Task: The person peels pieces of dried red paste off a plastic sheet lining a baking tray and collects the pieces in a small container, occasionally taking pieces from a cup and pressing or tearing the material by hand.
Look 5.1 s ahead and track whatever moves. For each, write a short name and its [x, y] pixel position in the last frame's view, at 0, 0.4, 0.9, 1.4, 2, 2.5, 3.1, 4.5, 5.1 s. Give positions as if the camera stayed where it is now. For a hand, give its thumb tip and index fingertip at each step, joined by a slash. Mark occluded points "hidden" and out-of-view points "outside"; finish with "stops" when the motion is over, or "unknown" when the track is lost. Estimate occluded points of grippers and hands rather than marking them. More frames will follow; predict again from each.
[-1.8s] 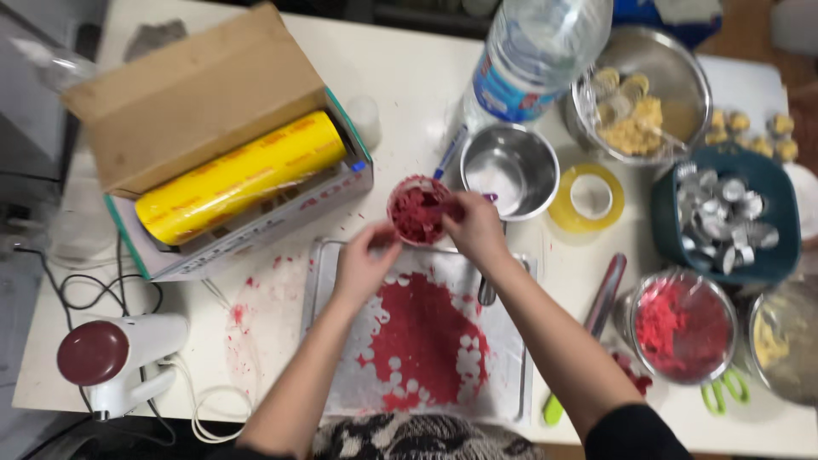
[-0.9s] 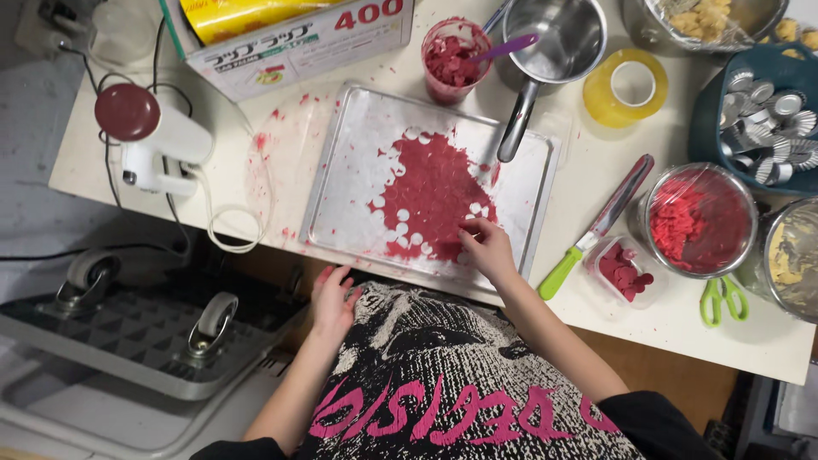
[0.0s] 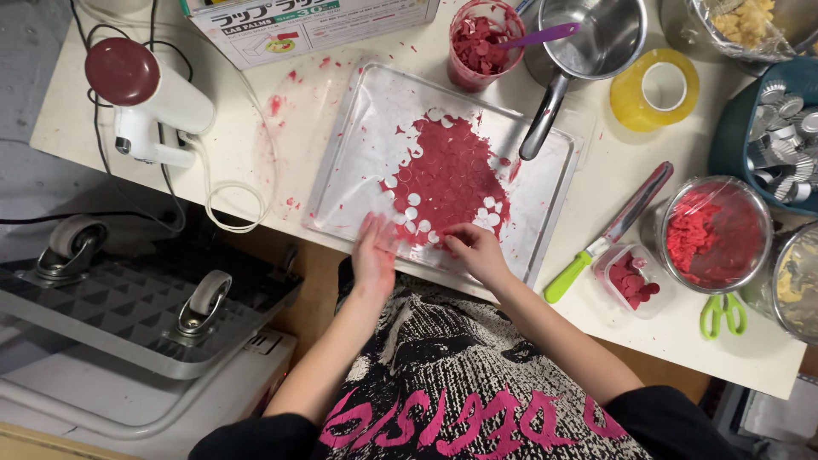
small red paste disc: hidden hidden hidden hidden [421, 208] [493, 123] [631, 282] hidden hidden
left hand: [375, 221]/[374, 212] [380, 212]/[385, 208] [385, 221]/[393, 217] [387, 222]/[395, 219] [384, 222]/[392, 217] [378, 226]/[385, 223] [356, 218]/[368, 218] [366, 223]/[372, 221] [341, 213]/[350, 212]
right hand: [449, 238]/[443, 235] [447, 228]/[443, 225] [411, 216]/[420, 195] [413, 212]/[420, 204] [428, 209]/[426, 203] [504, 118]/[507, 110] [634, 286]/[637, 282] [560, 187]/[536, 193] [608, 304]/[610, 302]

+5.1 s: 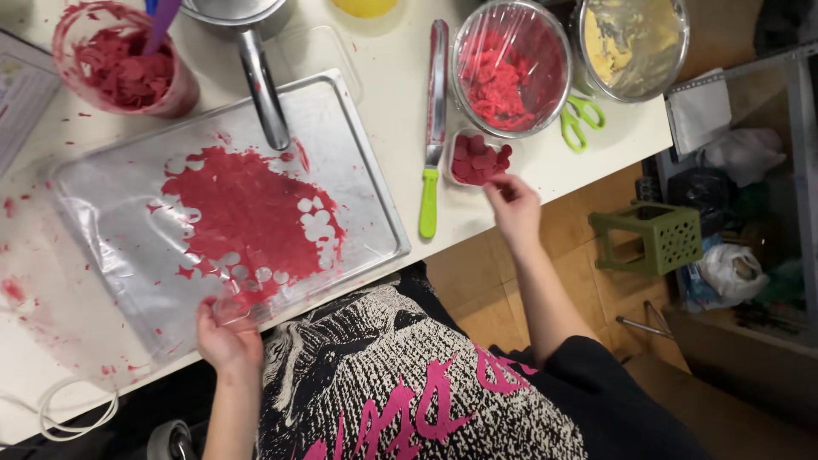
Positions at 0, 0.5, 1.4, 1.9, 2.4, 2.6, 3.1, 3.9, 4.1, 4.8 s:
clear plastic sheet with dried red paste: [240, 217] [233, 217] [263, 195] [256, 192] [257, 189] [257, 190] [263, 189] [255, 200] [247, 202] [261, 195]
left hand: [201, 302]/[210, 293] [191, 307]/[201, 298] [275, 270]/[269, 253] [265, 277]/[260, 246] [276, 271]/[279, 241] [283, 274]/[282, 242] [293, 263]/[275, 235] [294, 268]/[255, 240] [285, 274]/[235, 241] [299, 263]/[299, 239]
right hand: [486, 185]/[487, 181] [477, 171]/[487, 154] [308, 228]/[306, 222] [295, 252]/[290, 227] [288, 269]/[267, 222] [282, 264]/[265, 233] [290, 207]/[284, 215] [276, 214]/[269, 220] [268, 203]/[262, 217] [262, 194]/[258, 205]

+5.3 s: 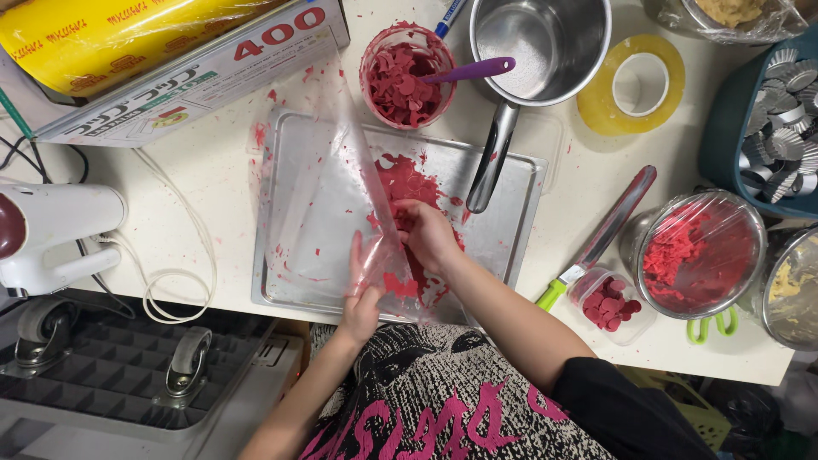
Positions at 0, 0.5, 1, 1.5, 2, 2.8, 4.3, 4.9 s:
clear plastic sheet with dried red paste: [394, 207] [378, 220] [379, 230] [374, 234] [373, 223] [377, 228] [390, 211] [383, 217]
bunch of red paste scraps: [403, 224] [402, 222] [434, 209] [434, 38] hidden hidden hidden hidden
left hand: [380, 288]/[358, 233] [331, 283]/[317, 233] [325, 277]/[320, 232] [322, 269]/[316, 227] [327, 262]/[341, 226] [308, 273]/[320, 232] [370, 268]/[378, 255] [359, 271]/[364, 257]
right hand: [410, 207]/[397, 207] [407, 194]/[403, 210] [439, 178]/[427, 194] [444, 25]/[434, 20] [367, 209]/[362, 191] [430, 86]/[427, 82] [384, 261]/[377, 250] [366, 269]/[364, 255]

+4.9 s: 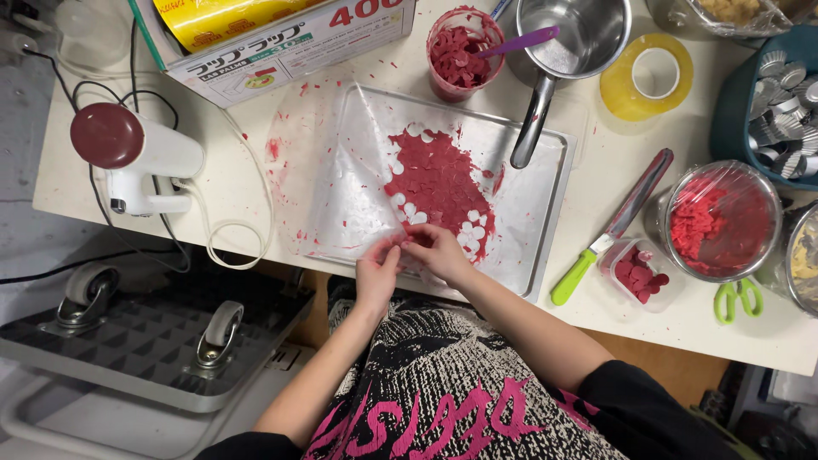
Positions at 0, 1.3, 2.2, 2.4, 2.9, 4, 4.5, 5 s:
left hand: [396, 248]/[400, 237] [371, 254]/[378, 246] [354, 294]/[354, 288] [360, 227]/[364, 210] [384, 210]/[382, 189] [352, 232]/[353, 225] [362, 252]/[362, 242] [426, 241]/[428, 229]
right hand: [405, 244]/[402, 232] [466, 178]/[451, 175] [496, 60]/[494, 38] [493, 155]/[494, 147] [455, 249]/[454, 242] [452, 236]/[464, 223] [437, 236]/[443, 225] [462, 237]/[462, 228]

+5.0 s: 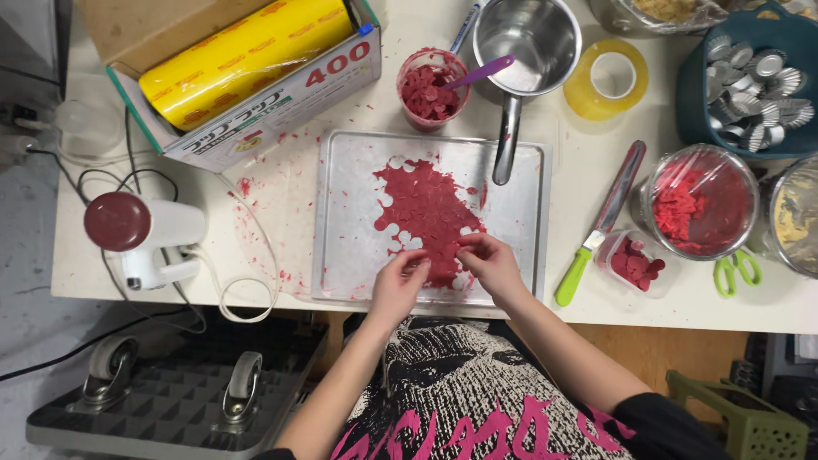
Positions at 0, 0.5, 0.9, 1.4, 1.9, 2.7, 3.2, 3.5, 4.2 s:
small red paste disc: hidden [475, 251] [459, 238] [596, 245] hidden hidden hidden hidden hidden
left hand: [427, 265]/[427, 253] [470, 256]/[468, 253] [451, 241]/[455, 239] [597, 247]/[584, 247] [588, 254]/[584, 254] [380, 280]/[373, 271] [432, 265]/[433, 245] [426, 265]/[426, 252] [402, 253]/[403, 246]
right hand: [461, 255]/[459, 246] [486, 254]/[484, 243] [487, 245]/[482, 237] [549, 315]/[553, 309] [582, 363]/[586, 358] [509, 239]/[531, 219] [498, 255]/[504, 254] [503, 273]/[525, 260] [422, 257]/[431, 238]

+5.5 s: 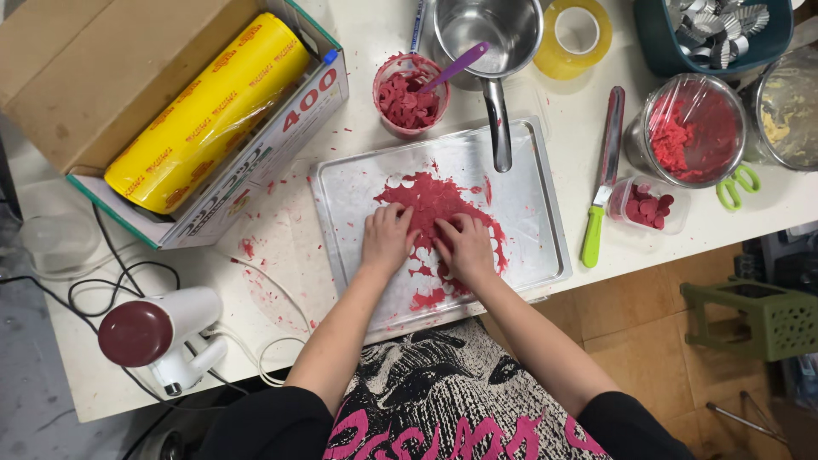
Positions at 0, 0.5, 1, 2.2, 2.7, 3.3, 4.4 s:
left hand: [417, 232]/[412, 207] [407, 219]/[409, 207] [395, 214]/[403, 211] [423, 235]/[423, 210] [426, 228]/[427, 214] [426, 231]/[430, 224] [407, 97]/[413, 82]
right hand: [437, 241]/[439, 220] [429, 233]/[427, 217] [446, 222]/[444, 212] [435, 234]/[435, 218] [454, 223]/[452, 212] [478, 207]/[472, 202] [481, 213]/[475, 201]

